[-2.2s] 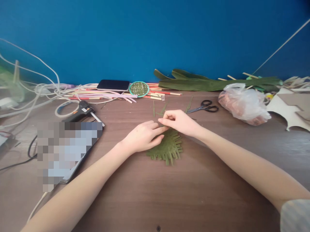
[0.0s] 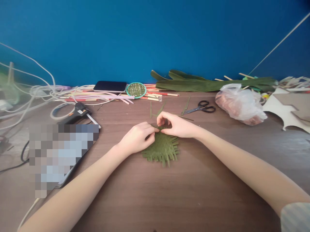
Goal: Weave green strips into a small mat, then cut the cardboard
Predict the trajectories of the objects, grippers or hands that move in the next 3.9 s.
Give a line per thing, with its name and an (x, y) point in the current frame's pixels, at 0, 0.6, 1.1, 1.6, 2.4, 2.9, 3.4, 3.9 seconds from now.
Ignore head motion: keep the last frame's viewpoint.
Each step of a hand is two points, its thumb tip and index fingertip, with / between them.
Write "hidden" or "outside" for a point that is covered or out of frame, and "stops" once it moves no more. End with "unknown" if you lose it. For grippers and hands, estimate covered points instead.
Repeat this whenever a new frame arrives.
left hand: (153, 133)/(158, 133) (152, 133)/(158, 131) (151, 133)/(158, 132) (151, 132)/(158, 131) (152, 132)/(157, 132) (147, 129)/(155, 130) (152, 130)/(158, 132) (154, 131)/(160, 132)
right hand: (165, 131)/(161, 126) (166, 128)/(161, 123) (164, 128)/(159, 122) (165, 129)/(160, 128) (162, 129)/(166, 129) (163, 125)/(169, 126) stops

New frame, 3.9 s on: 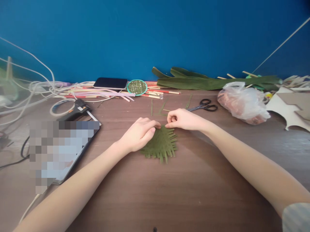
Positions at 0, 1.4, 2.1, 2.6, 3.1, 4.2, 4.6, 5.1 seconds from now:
right hand: (166, 127)/(171, 125) (162, 118)/(164, 120) (164, 131)/(163, 126) (165, 131)/(164, 126) (165, 130)/(164, 126) (166, 125)/(164, 126) (166, 125)/(164, 123) (164, 121)/(168, 123)

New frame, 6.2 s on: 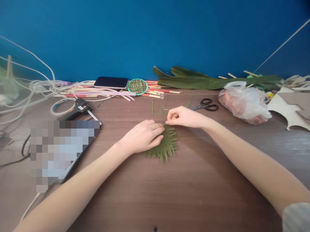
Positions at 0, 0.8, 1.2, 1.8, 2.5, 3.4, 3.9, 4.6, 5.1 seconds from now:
left hand: (162, 136)/(162, 134) (161, 132)/(166, 126) (161, 132)/(166, 125) (160, 131)/(164, 128) (160, 131)/(165, 126) (160, 131)/(165, 127) (161, 132)/(166, 128) (154, 130)/(165, 125) (151, 133)/(164, 126)
right hand: (166, 124)/(171, 124) (164, 117)/(167, 123) (165, 118)/(166, 123) (170, 130)/(168, 124) (168, 131)/(168, 124) (168, 131)/(168, 125) (169, 126)/(168, 126) (168, 124)/(172, 123) (168, 120)/(169, 120)

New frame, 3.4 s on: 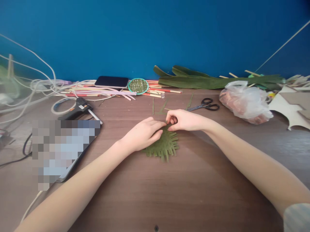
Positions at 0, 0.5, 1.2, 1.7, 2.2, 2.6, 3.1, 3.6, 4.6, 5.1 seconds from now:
woven green leaf mat: (161, 141) (161, 141) (161, 140) (161, 140) (160, 137) (160, 134) stops
left hand: (161, 131)/(166, 127) (161, 132)/(167, 128) (155, 130)/(165, 125) (151, 132)/(165, 126) (153, 133)/(157, 129) (153, 127)/(150, 123) (155, 131)/(153, 121) (156, 132)/(150, 122) stops
right hand: (169, 131)/(169, 125) (170, 126)/(169, 125) (169, 124)/(173, 122) (169, 120)/(170, 120) (162, 140)/(168, 127) (167, 128)/(165, 124) (158, 128)/(161, 123) (158, 128)/(158, 123) stops

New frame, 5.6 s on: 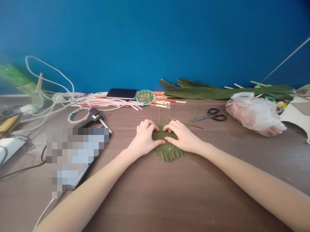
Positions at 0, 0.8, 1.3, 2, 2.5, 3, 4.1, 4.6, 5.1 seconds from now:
left hand: (163, 142)/(158, 132) (162, 142)/(157, 131) (163, 142)/(158, 131) (162, 142)/(157, 131) (163, 142)/(157, 130) (154, 134)/(157, 131) (162, 140)/(157, 135) stops

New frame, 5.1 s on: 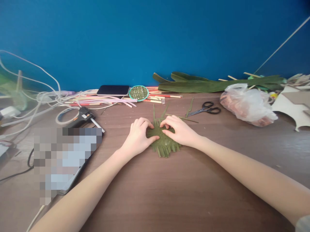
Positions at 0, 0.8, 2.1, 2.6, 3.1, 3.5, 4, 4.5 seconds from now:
right hand: (164, 131)/(162, 130) (164, 130)/(162, 130) (164, 130)/(163, 129) (164, 130)/(163, 129) (164, 130)/(162, 129) (164, 130)/(163, 129) (164, 130)/(162, 130) (165, 130)/(157, 126)

